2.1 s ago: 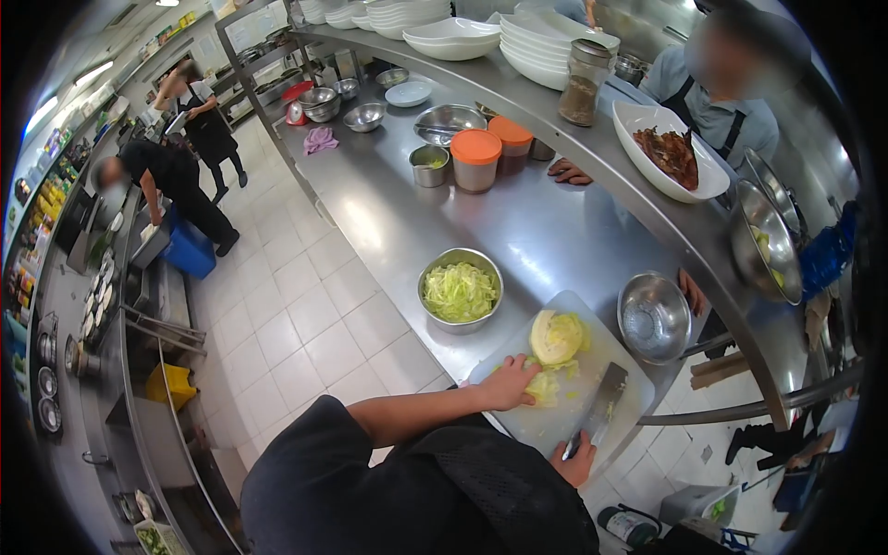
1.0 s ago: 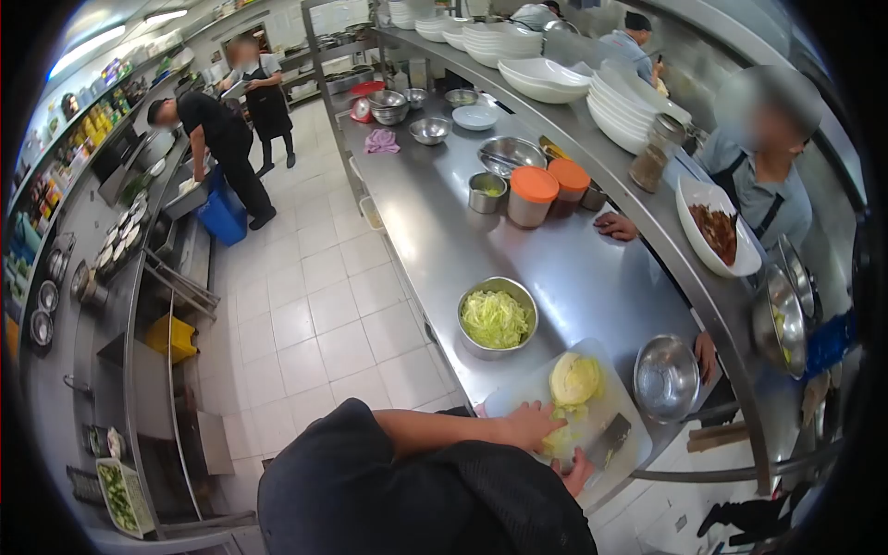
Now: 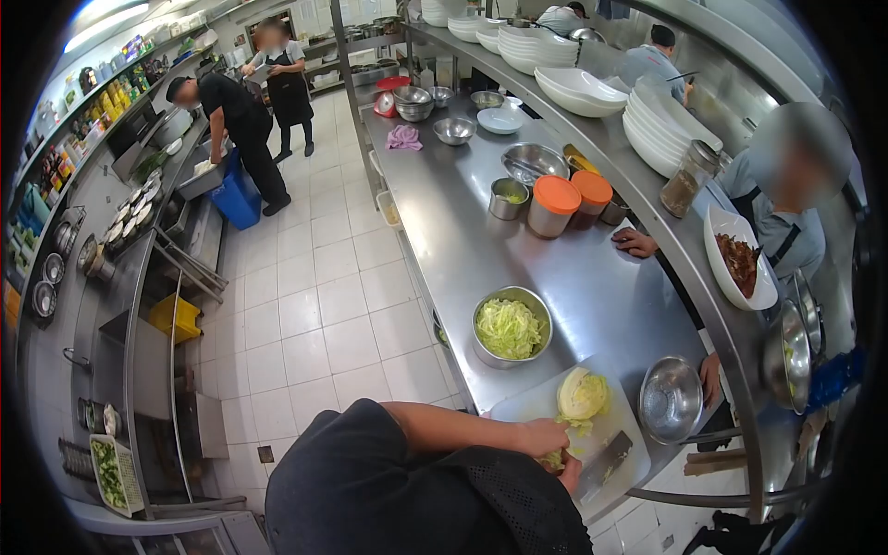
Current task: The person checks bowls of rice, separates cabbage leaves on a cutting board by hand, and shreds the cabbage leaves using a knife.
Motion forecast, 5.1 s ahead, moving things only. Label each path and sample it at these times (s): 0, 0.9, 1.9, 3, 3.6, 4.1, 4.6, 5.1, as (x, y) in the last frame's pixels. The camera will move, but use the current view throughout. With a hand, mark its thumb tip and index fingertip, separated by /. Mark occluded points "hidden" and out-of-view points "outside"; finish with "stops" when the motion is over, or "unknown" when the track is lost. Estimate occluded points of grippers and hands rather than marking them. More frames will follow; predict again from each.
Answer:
left hand: (544, 450)/(559, 446) (546, 453)/(558, 444) (522, 438)/(537, 421) (533, 435)/(535, 416) (544, 438)/(544, 430) (534, 436)/(549, 421) (537, 423)/(549, 421) (540, 424)/(553, 420)

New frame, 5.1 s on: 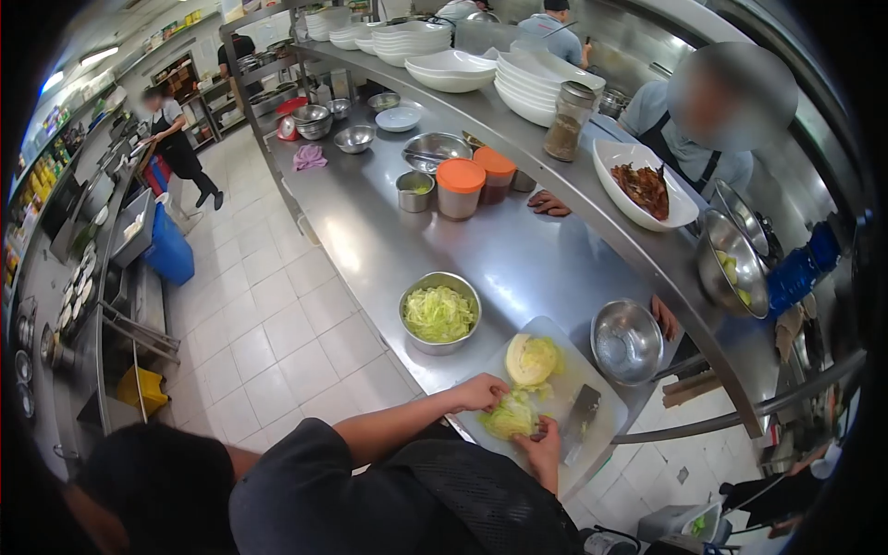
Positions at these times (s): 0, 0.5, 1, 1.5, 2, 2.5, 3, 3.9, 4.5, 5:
bunch of loose cabbage leaves: (509, 415) (514, 417) (515, 419) (516, 416) (511, 418) (514, 418) (526, 423) (541, 432) (533, 438) (529, 434)
left hand: (496, 399)/(508, 392) (514, 411)/(510, 387) (516, 412)/(510, 389) (513, 411)/(508, 388) (525, 406)/(518, 384) (521, 426)/(518, 389) (520, 434)/(523, 408) (529, 429)/(540, 420) (520, 448)/(531, 445) (540, 443)/(541, 438)
right hand: (513, 434)/(540, 415) (556, 421)/(569, 422) (673, 502)/(684, 515) (690, 506)/(695, 519) (545, 469)/(557, 460) (536, 466)/(557, 459) (537, 462)/(557, 461) (542, 459)/(561, 462) (560, 457)/(571, 454) (540, 453)/(543, 446)

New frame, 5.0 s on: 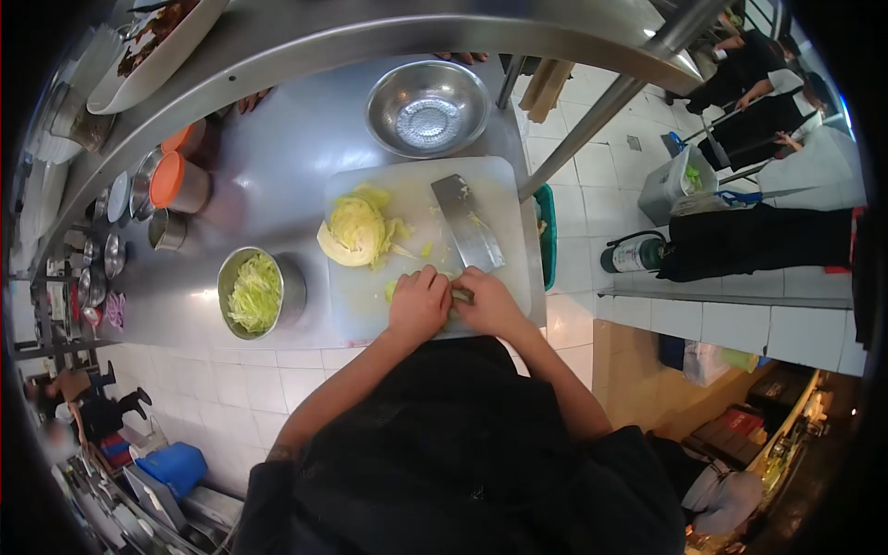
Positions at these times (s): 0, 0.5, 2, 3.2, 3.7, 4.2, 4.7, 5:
steel cleaver knife: (472, 233) (472, 233) (472, 233) (472, 233) (478, 239) (499, 265) (501, 259) (494, 255)
bunch of loose cabbage leaves: (427, 293) (431, 292) (438, 289) (444, 285) (451, 282) (450, 284) (409, 260) (420, 277)
left hand: (448, 287)/(443, 284) (445, 291)/(442, 284) (438, 271)/(437, 272) (436, 279)/(437, 274) (446, 271)/(452, 266) (449, 271)/(452, 265) (416, 254)/(417, 232) (402, 253)/(407, 240)
right hand: (460, 295)/(455, 287) (405, 246)/(405, 238) (564, 326)/(565, 321) (529, 388)/(523, 395) (488, 297)/(492, 270) (508, 315)/(516, 305) (505, 310)/(514, 300) (498, 312)/(508, 301)

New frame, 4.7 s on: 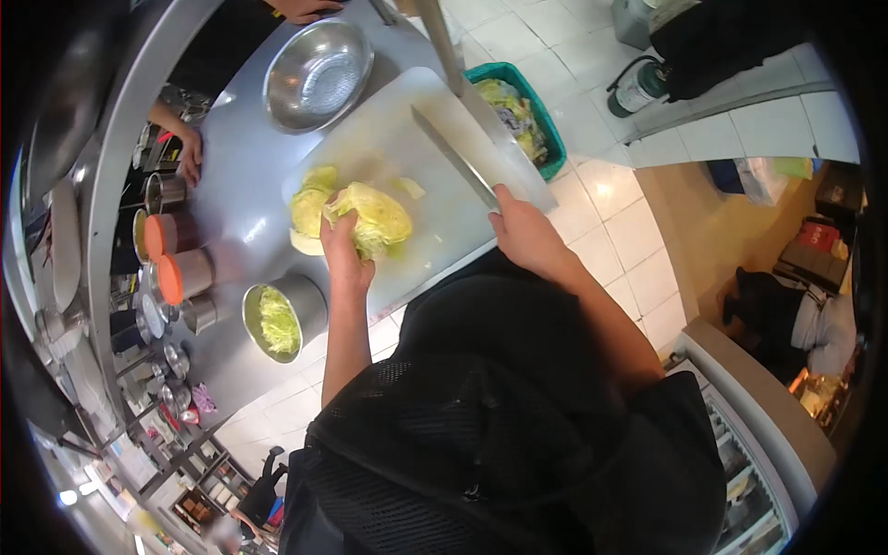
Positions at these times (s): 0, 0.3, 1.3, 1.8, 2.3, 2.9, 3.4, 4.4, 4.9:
steel cleaver knife: (459, 164) (451, 163) (435, 150) stops
bunch of loose cabbage leaves: (370, 218) (390, 227) (417, 203) (419, 200) (414, 203) (409, 210) (412, 223) (421, 243) (409, 251)
small cabbage scrap: hidden hidden hidden (443, 180) (493, 139) hidden hidden hidden hidden
left hand: (372, 209)/(365, 188) (355, 217)/(361, 200) (401, 196)/(404, 184) (406, 196)/(409, 183) (405, 197)/(410, 184) (387, 208)/(390, 155) (403, 232)/(404, 185) (411, 269)/(413, 251) (412, 245)/(419, 225)
right hand: (494, 214)/(500, 197) (488, 220)/(494, 202) (441, 208)/(437, 185) (442, 181)/(434, 173) (494, 132)/(494, 128) (486, 150)/(484, 137) (430, 240)/(423, 200) (447, 236)/(420, 222) (399, 257)/(383, 231)

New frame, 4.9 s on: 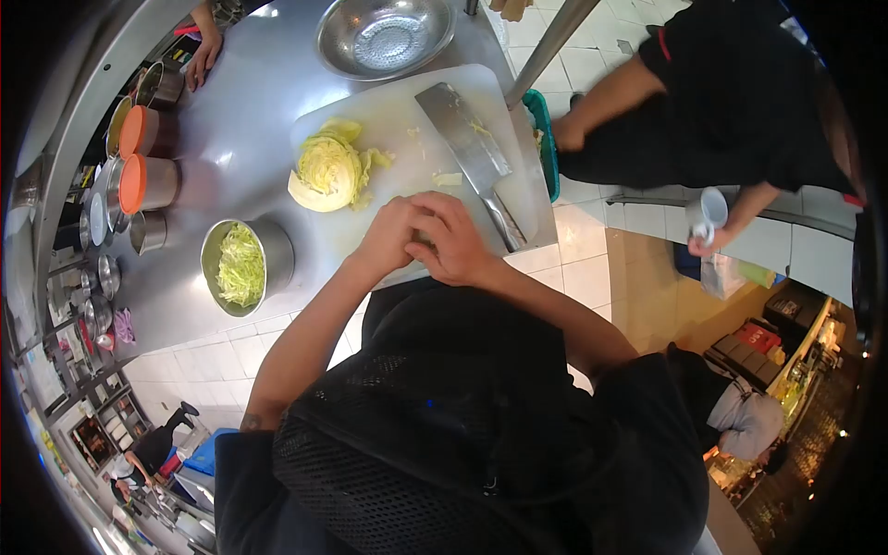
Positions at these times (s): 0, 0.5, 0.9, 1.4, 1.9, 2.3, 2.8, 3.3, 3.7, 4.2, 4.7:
steel cleaver knife: (472, 153) (472, 153) (472, 153) (472, 153) (470, 151) (470, 187) (467, 189) (469, 195) (478, 199) (480, 191) (472, 220)
bunch of loose cabbage leaves: (420, 239) (410, 222) (401, 209) (422, 205) (440, 202) (442, 207) (436, 205) (435, 208) (438, 207) stops
left hand: (419, 233)/(435, 216) (428, 215)/(433, 197) (422, 223)/(420, 211) (425, 198)/(423, 199) (430, 199)/(435, 196) (429, 199)/(437, 195) (425, 193)/(430, 190) (427, 213)/(432, 198) (421, 212)/(431, 197) (418, 200)/(429, 185) (428, 204)/(434, 189)
right hand: (413, 241)/(410, 210) (409, 178)/(401, 157) (412, 182)/(406, 147) (425, 183)/(412, 149) (502, 207)/(502, 176) (502, 246)/(507, 220) (507, 245)/(514, 231) (509, 254)/(516, 243) (515, 255)/(522, 243) (516, 247)/(522, 234) (521, 287)/(529, 269)

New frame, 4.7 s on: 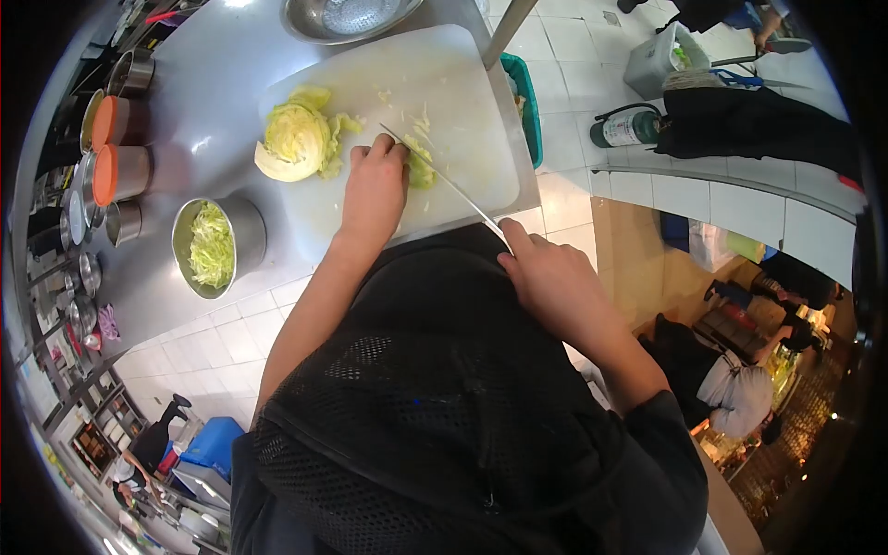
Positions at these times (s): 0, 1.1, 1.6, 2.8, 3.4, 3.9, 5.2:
steel cleaver knife: (447, 182) (429, 171) (410, 157) (410, 158) (416, 175) (405, 156) (435, 192)
bunch of loose cabbage leaves: (413, 165) (421, 156) (423, 154) (428, 152) (426, 150) (425, 150) (437, 145)
right hand: (501, 250)/(509, 232) (486, 235)/(493, 220) (468, 214)/(472, 202) (467, 215)/(473, 202) (475, 240)/(482, 223) (462, 214)/(469, 194) (494, 273)/(501, 244)

